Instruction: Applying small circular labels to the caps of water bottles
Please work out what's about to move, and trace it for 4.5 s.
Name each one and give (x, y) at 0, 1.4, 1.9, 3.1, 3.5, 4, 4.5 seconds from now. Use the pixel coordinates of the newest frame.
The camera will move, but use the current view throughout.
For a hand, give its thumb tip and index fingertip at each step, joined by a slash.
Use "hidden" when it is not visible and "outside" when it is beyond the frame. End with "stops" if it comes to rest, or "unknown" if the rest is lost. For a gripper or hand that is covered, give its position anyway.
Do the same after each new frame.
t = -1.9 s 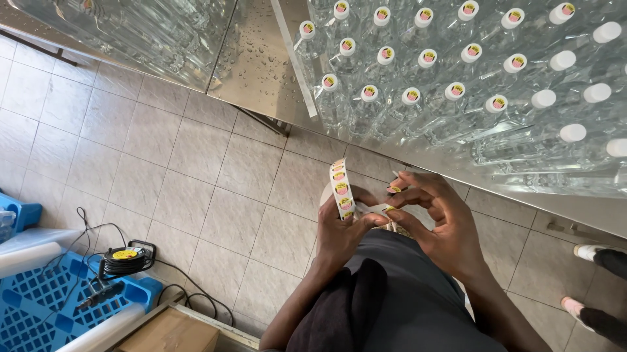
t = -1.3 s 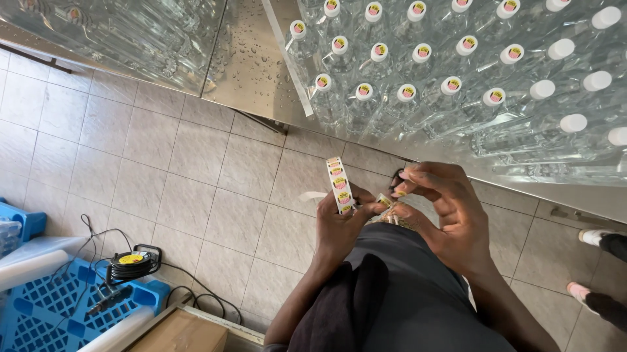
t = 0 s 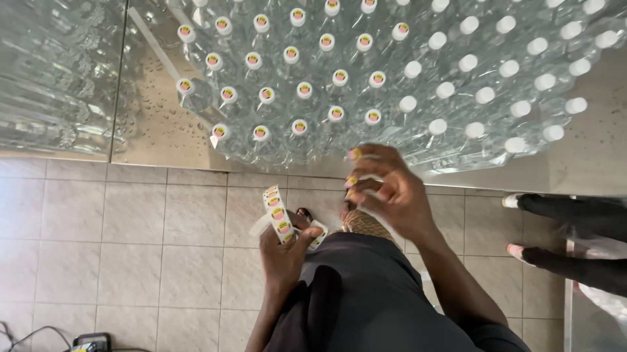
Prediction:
white strip of round labels: (279, 217) (254, 221) (249, 222) (247, 215) (245, 223) stops
round pink and yellow sticker: (351, 195) (417, 64) hidden (412, 65) stops
round pink and yellow sticker: (351, 181) hidden hidden (438, 35) stops
round pink and yellow sticker: (354, 154) (428, 43) hidden hidden outside outside hidden
left hand: (324, 224)/(310, 225) (282, 209)/(284, 224) (277, 208)/(278, 224) (273, 204)/(274, 218) (269, 211)/(273, 223) stops
right hand: (350, 199)/(358, 163) (421, 65)/(434, 43) (417, 60)/(414, 49) (438, 34)/(445, 12) outside outside outside

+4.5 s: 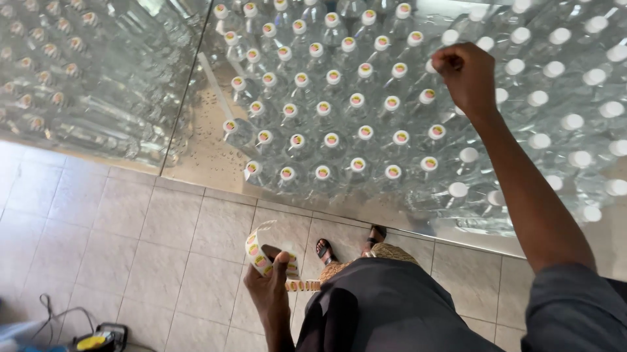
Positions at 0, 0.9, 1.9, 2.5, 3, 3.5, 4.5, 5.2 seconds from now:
white strip of round labels: (260, 259) (263, 260) (272, 260) (273, 259) (280, 254) (292, 248) (276, 267) (283, 261)
round pink and yellow sticker: hidden hidden hidden hidden (320, 262) (333, 253) (449, 34) (449, 37)
round pink and yellow sticker: hidden hidden hidden (316, 261) (322, 253) (333, 244) (457, 16) (477, 5)
round pink and yellow sticker: hidden hidden hidden (319, 245) (323, 232) (336, 217) hidden outside
left hand: (285, 251)/(286, 259) (299, 260)/(294, 247) (310, 266)/(302, 259) (313, 273)/(303, 243) (320, 267)/(308, 261) (335, 259)/(326, 246) (304, 252)/(303, 268) (308, 245)/(307, 258)
right hand: (433, 61)/(435, 59) (298, 259)/(293, 249) (308, 266)/(309, 249) (314, 267)/(316, 233) (321, 268)/(324, 236) (329, 258)/(332, 228) (452, 26)/outside outside

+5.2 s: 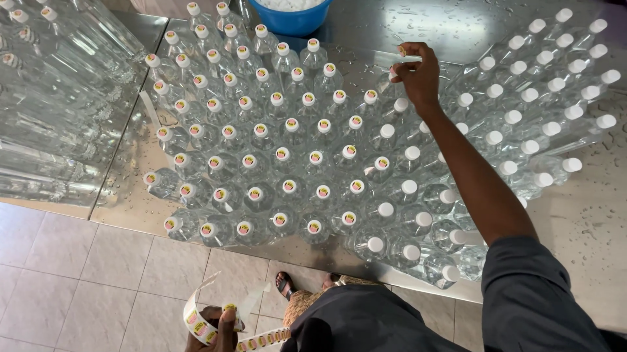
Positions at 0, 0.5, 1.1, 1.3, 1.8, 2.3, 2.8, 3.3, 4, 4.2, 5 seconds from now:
white strip of round labels: (200, 327) (204, 323) (207, 329) (211, 321) (217, 322) (218, 327) (201, 326) (183, 330) (226, 320) (230, 327) (285, 325)
round pink and yellow sticker: (402, 50) (403, 64) (405, 81) (406, 87) (403, 103) (402, 104) (402, 105) (402, 105) hidden hidden hidden
left hand: (229, 307)/(229, 320) (230, 301)/(236, 318) (235, 307)/(239, 327) (241, 301)/(239, 316) (245, 302)/(244, 315) (247, 307)/(244, 321) (231, 307)/(230, 322) (215, 314)/(214, 328) (269, 333)/(259, 332) (274, 350)/(265, 331) (328, 340)/(319, 331)
right hand: (395, 65)/(401, 47) (400, 70)/(394, 59) (410, 75)/(409, 62) (405, 101)/(406, 88) (403, 101)/(403, 86) (400, 106)/(403, 105) (389, 128)/(391, 129) (387, 123)/(387, 125) (258, 347)/(249, 321) (269, 350)/(263, 334) (331, 349)/(330, 330)

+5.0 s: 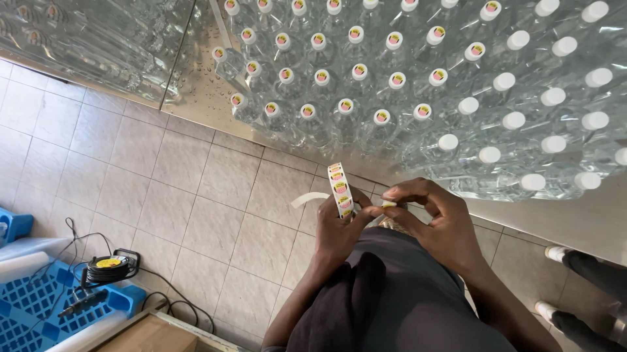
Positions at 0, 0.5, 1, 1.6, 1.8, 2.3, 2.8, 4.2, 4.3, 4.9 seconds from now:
white strip of round labels: (341, 193) (373, 191) (381, 183) (378, 181) (378, 181) (374, 178) (363, 182) (296, 210) stops
round pink and yellow sticker: hidden hidden hidden hidden hidden (429, 190) (420, 188) (506, 77) stops
left hand: (382, 210)/(373, 204) (413, 195)/(407, 185) (426, 195)/(412, 195) (423, 191)/(418, 181) (423, 193)/(413, 183) (420, 198)/(407, 188) (408, 196)/(396, 194) (328, 205)/(325, 209) stops
right hand: (388, 212)/(390, 193) (424, 198)/(431, 172) (440, 193)/(441, 173) (439, 191)/(450, 151) (437, 185)/(447, 153) (428, 197)/(438, 165) (423, 194)/(429, 169) (514, 75)/(531, 49) (511, 77)/(528, 53) (511, 62)/(524, 39)

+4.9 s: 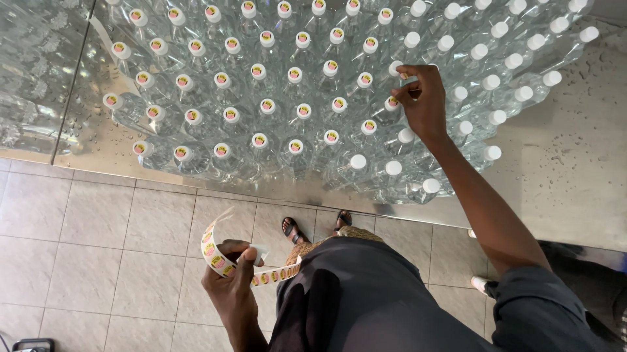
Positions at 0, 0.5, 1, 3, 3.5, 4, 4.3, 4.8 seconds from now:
white strip of round labels: (218, 260) (212, 263) (217, 259) hidden outside (268, 220) (341, 267) (318, 280)
right hand: (395, 88)/(399, 69) (401, 64)/(404, 48) (401, 54)/(402, 43) (388, 113)/(389, 104) (254, 171)/(247, 161) (272, 248)/(281, 236) (341, 269)/(344, 247) (344, 323)/(344, 315)

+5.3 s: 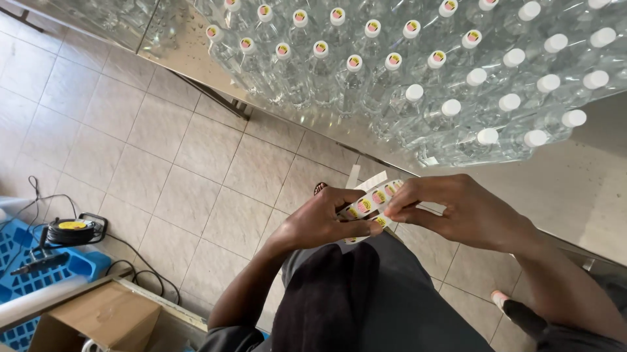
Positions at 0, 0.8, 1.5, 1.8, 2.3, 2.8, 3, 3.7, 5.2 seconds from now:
white strip of round labels: (370, 202) (333, 177) (330, 168) (320, 158) (329, 163) (332, 166) (333, 163) (330, 161) (280, 158)
left hand: (379, 229)/(373, 224) (349, 206)/(359, 207) (352, 192)/(365, 188) (358, 174)/(360, 173) (380, 191)/(374, 167) (384, 192)/(375, 184) (383, 193)/(371, 188) (384, 189)/(379, 176) (320, 177)/(304, 183)
right hand: (397, 220)/(387, 214) (364, 219)/(355, 210) (379, 203)/(377, 203) (408, 195)/(415, 192) (382, 193)/(404, 173) (389, 189)/(409, 172) (393, 192)/(413, 168) (396, 183)/(418, 156) (422, 96)/(441, 74)

